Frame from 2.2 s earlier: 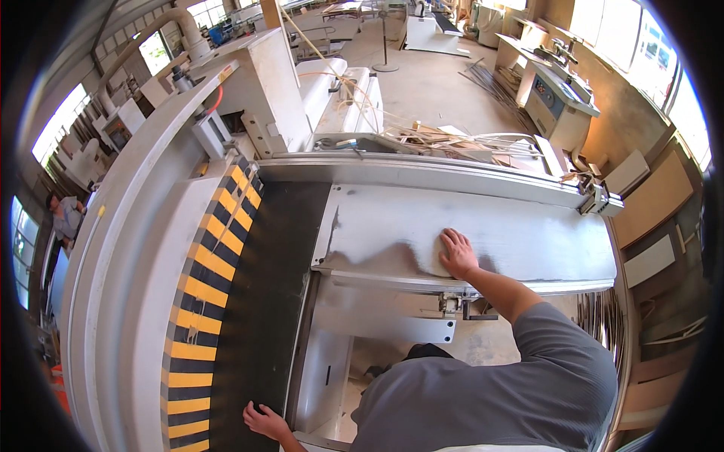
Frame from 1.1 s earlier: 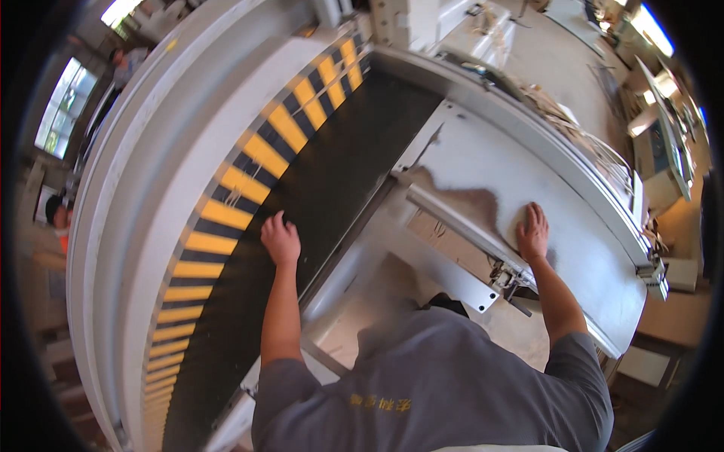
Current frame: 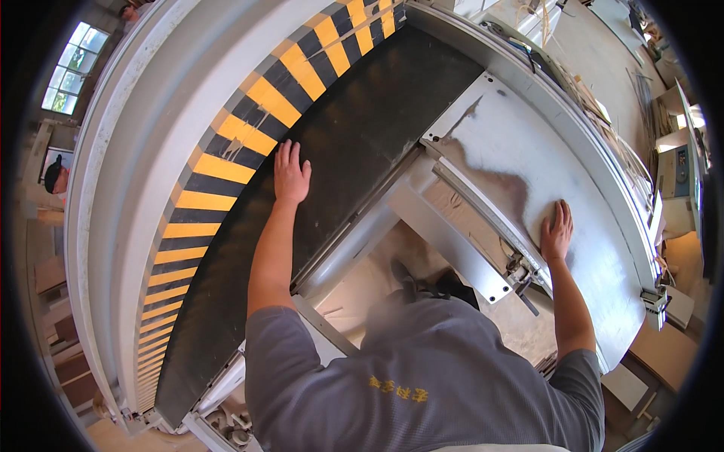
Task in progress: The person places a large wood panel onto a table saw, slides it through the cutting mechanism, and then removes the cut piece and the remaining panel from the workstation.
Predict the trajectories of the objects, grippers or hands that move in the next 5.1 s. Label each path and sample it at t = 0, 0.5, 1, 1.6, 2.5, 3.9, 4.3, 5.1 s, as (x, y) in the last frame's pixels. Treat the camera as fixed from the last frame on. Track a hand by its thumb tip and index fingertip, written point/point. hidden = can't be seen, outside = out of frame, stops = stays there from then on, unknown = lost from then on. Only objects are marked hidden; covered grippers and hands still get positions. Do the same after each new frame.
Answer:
long thin wood strip: hidden (314, 191) (463, 312) (606, 306) hidden hidden hidden hidden
large black wood panel with yellow TRX print: hidden hidden (295, 209) (295, 209) (295, 209) (295, 209) (230, 349) (234, 340)
left hand: (306, 159)/(296, 143) (321, 188)/(307, 180) (400, 357)/(392, 352) (646, 342)/(654, 340) (396, 302)/(391, 286) (314, 320)/(292, 320) (266, 314)/(251, 323) (264, 401)/(267, 394)
right hand: (551, 219)/(560, 202) (550, 221)/(561, 203) (552, 230)/(551, 225) (559, 386)/(555, 392) (647, 233)/(661, 230) (566, 220)/(577, 209) (570, 219)/(580, 209) (338, 241)/(342, 242)

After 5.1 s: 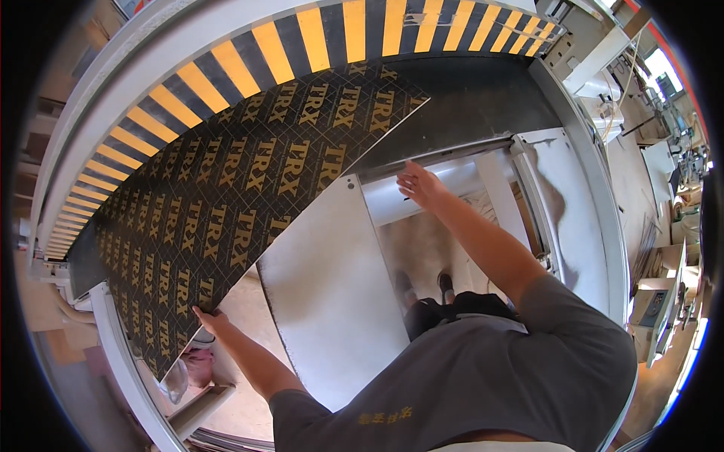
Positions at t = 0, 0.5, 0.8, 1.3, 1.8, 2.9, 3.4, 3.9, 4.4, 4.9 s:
large black wood panel with yellow TRX print: (232, 186) (233, 196) (240, 197) (290, 179) (259, 191) (279, 233) (286, 265) (308, 259) (307, 258) (296, 256)
left hand: (186, 308)/(194, 303) (209, 314)/(220, 320) (215, 324)/(209, 340) (225, 311)/(207, 309) (269, 327)/(250, 298) (258, 312)/(245, 287) (258, 302)/(244, 281) (273, 289)/(259, 266) (270, 286)/(256, 262) (266, 283)/(249, 257)
right hand: (405, 163)/(398, 172) (398, 172)/(397, 175) (413, 219)/(409, 222) (432, 247)/(424, 249) (466, 264)/(480, 255) (474, 364)/(500, 363) (470, 399)/(494, 396) unknown

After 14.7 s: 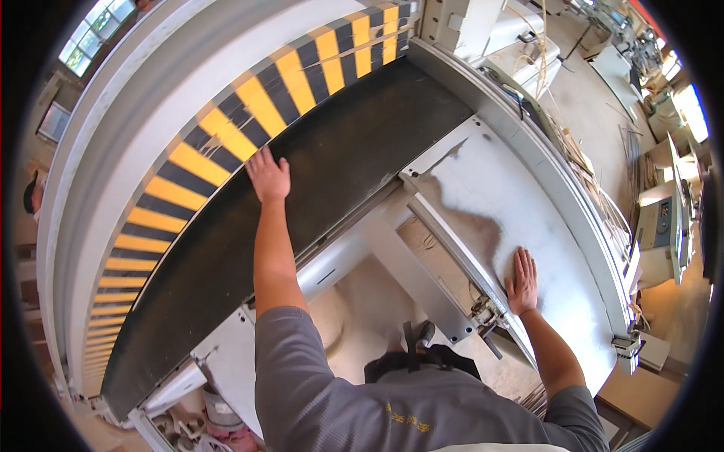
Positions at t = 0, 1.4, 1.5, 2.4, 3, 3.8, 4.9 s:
thin black wood strip with yellow print: (221, 188) (567, 384) (568, 384) (671, 345) hidden hidden hidden
left hand: (281, 158)/(264, 147) (526, 429)/(553, 419) (578, 413)/(594, 408) (536, 348)/(547, 337) (299, 367)/(278, 361) (301, 369)/(283, 364) (269, 358)/(248, 357)
right hand: (509, 279)/(519, 250) (616, 354)/(614, 352) (594, 392)/(589, 391) (658, 334)/(660, 344) (600, 309)/(621, 311) (563, 263)/(584, 255) (551, 251)/(567, 243)

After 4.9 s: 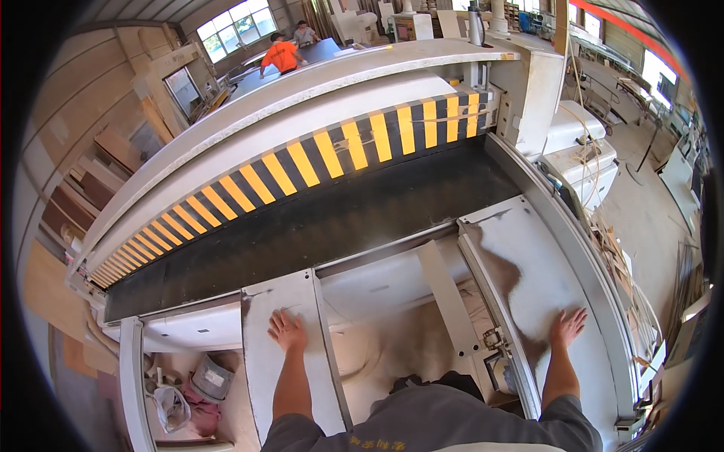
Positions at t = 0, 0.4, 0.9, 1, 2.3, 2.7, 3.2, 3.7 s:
left hand: (298, 318)/(281, 310) (252, 324)/(240, 326) (242, 332)/(244, 343) stops
right hand: (565, 311)/(582, 308) (570, 315)/(587, 311) (540, 269)/(559, 270) (535, 267)/(554, 269) unknown

